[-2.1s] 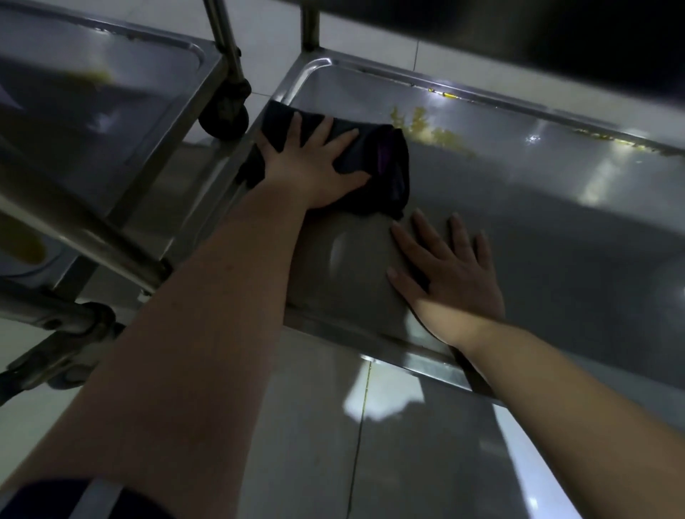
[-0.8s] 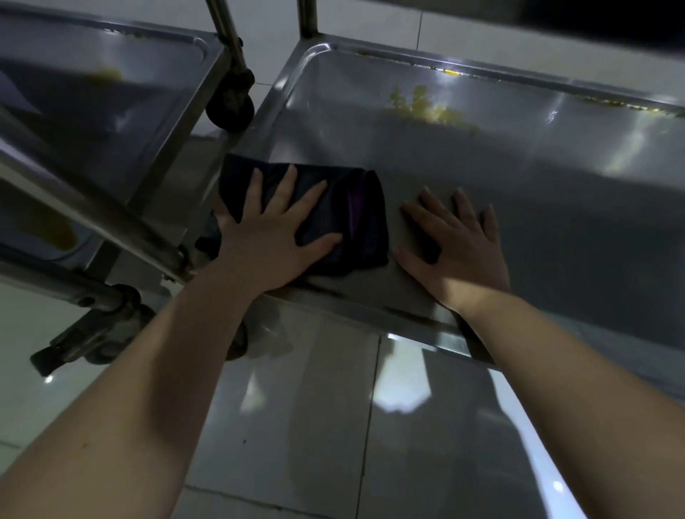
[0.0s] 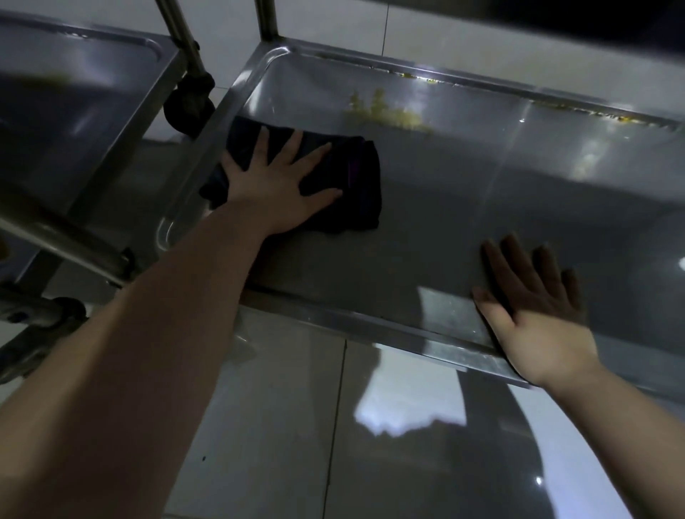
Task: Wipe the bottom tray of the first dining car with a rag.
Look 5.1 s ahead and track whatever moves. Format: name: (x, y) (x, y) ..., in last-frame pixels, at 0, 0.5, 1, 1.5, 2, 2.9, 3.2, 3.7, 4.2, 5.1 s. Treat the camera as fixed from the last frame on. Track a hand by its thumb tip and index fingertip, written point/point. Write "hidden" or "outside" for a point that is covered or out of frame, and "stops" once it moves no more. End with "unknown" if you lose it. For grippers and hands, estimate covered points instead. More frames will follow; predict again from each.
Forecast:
dark folded rag: (298, 177) (307, 151) (411, 165) (389, 166) (321, 167) (357, 258) (285, 250) (439, 304) (468, 313) (474, 285)
left hand: (337, 189)/(327, 141) (347, 159)/(331, 117) (453, 183)/(438, 140) (434, 183)/(416, 137) (362, 183)/(348, 137) (402, 288)/(389, 225) (319, 279)/(304, 220) (485, 342)/(467, 269) (523, 352)/(497, 273) (544, 318)/(521, 248)
right hand: (482, 291)/(489, 241) (458, 302)/(446, 252) (458, 303)/(449, 254) (456, 304)/(444, 253) (455, 304)/(442, 252) (459, 309)/(458, 257) (516, 327)/(525, 272) (547, 322)/(545, 276) (600, 305)/(591, 267) (587, 315)/(599, 269)

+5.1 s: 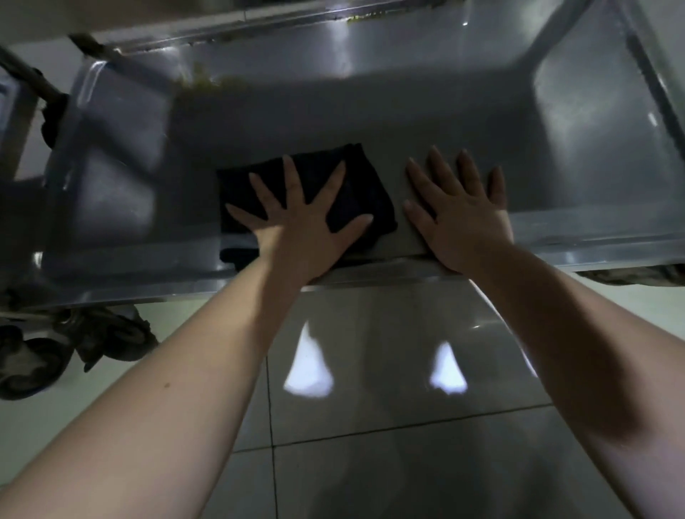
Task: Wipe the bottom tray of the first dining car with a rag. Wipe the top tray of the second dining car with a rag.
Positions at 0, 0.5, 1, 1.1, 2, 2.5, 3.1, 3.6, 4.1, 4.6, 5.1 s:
dark folded rag: (304, 208) (312, 130) (338, 214) (331, 216) hidden hidden hidden hidden hidden hidden hidden
left hand: (369, 215)/(339, 162) (374, 140)/(346, 99) (304, 180)/(301, 143) (294, 187)/(295, 139) unknown
right hand: (409, 201)/(413, 157) (408, 202)/(408, 161) (339, 178)/(350, 140) (346, 189)/(352, 157) unknown

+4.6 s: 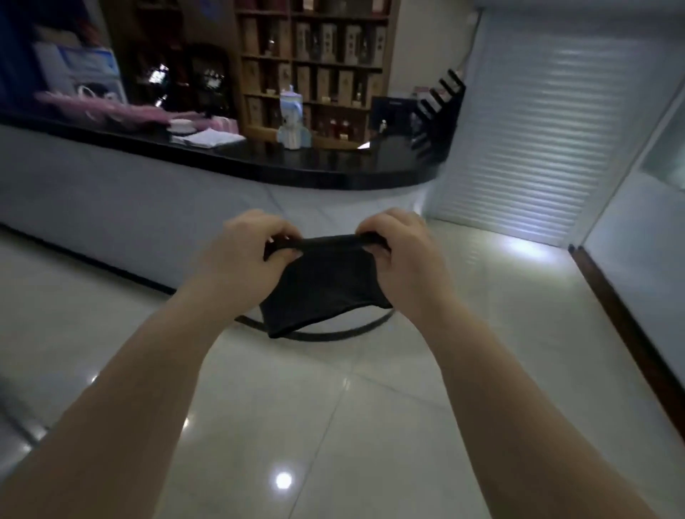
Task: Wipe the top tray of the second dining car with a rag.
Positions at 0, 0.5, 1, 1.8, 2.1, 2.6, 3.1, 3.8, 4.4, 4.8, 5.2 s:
dark folded rag: (325, 282) (229, 201) (123, 237) (43, 314) (71, 328) (78, 397) (20, 467) (6, 425) outside outside outside
left hand: (294, 249)/(299, 240) (200, 180)/(203, 175) (102, 237)/(101, 230) (40, 325)/(33, 325) (73, 335)/(66, 339) (79, 409)/(71, 414) outside outside outside outside outside
right hand: (376, 243)/(363, 237) (250, 172)/(241, 169) (126, 215)/(116, 217) (42, 306)/(38, 305) (55, 323)/(54, 328) (65, 388)/(62, 397) outside (23, 440)/outside outside (12, 469)/outside (9, 474)/outside

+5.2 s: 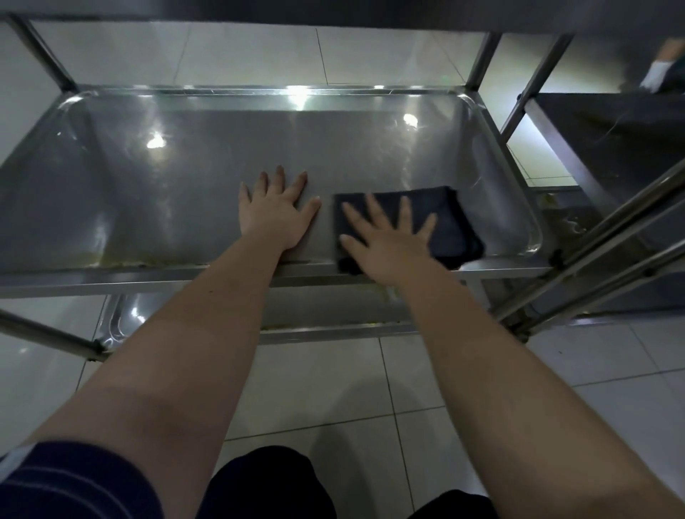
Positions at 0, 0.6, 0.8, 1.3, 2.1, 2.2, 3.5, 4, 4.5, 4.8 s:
dark folded rag: (405, 229) (490, 229) (494, 229) (460, 238) (508, 242) (507, 241) (506, 217) (428, 223) (406, 220) (302, 223)
left hand: (315, 198)/(301, 170) (318, 199)/(305, 174) (354, 194)/(354, 168) (390, 198)/(391, 174) (383, 200)/(388, 177) (343, 195)/(348, 174) (367, 181)/(351, 156) (346, 180)/(341, 157) (272, 183)/(271, 159) (259, 177)/(262, 154)
right hand: (343, 234)/(348, 201) (441, 227)/(454, 196) (445, 224)/(457, 192) (405, 234)/(418, 200) (469, 238)/(479, 207) (465, 236)/(475, 205) (468, 225)/(471, 192) (380, 228)/(388, 192) (357, 224)/(369, 189) (243, 222)/(264, 186)

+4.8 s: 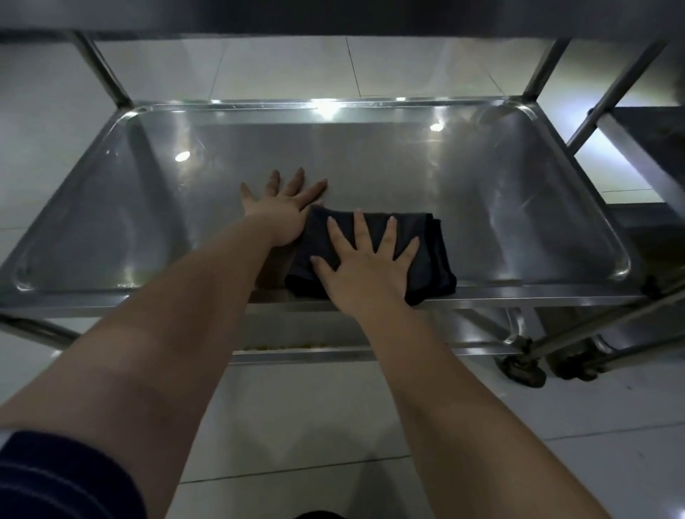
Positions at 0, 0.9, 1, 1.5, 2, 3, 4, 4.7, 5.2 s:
dark folded rag: (372, 255) (363, 253) (353, 253) (312, 254) (235, 263) (108, 275) (64, 287) (87, 301) (97, 245)
left hand: (320, 202)/(322, 177) (416, 251)/(405, 217) (407, 254)/(385, 217) (379, 266)/(350, 218) (300, 269)/(270, 221) (175, 278)/(148, 230) (128, 284)/(103, 239) (149, 296)/(118, 248) (152, 246)/(134, 201)
right hand: (310, 254)/(330, 213) (426, 236)/(427, 207) (422, 239)/(426, 207) (402, 255)/(406, 220) (361, 240)/(365, 201) (304, 245)/(307, 215) (213, 278)/(217, 234) (211, 267)/(223, 226) (212, 264)/(224, 224)

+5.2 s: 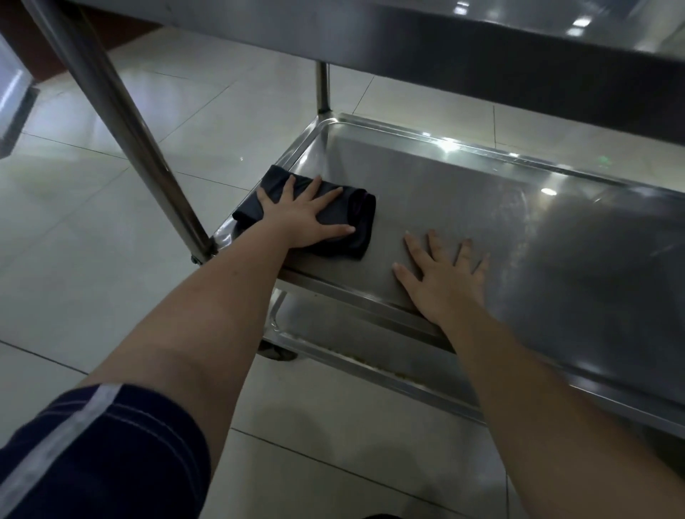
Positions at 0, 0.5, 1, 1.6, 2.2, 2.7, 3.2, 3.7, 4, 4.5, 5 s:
dark folded rag: (308, 214) (294, 242) (313, 240) (449, 291) (487, 303) (620, 331) outside outside (605, 496) (599, 429) (582, 357)
left hand: (353, 229)/(340, 188) (337, 263)/(326, 213) (358, 260)/(347, 212) (513, 319)/(481, 258) (473, 271)/(480, 250) (571, 293)/(568, 262) (634, 485)/(609, 461) (540, 489)/(547, 486) (570, 443)/(578, 438) (522, 376)/(521, 352) (521, 376)/(518, 351)
right hand: (396, 261)/(410, 230) (395, 260)/(408, 228) (394, 257)/(408, 226) (542, 271)/(533, 255) (511, 279)/(519, 270) (681, 309)/outside outside outside (658, 503)/(651, 488) (559, 419)/(572, 394) (546, 350)/(553, 330)

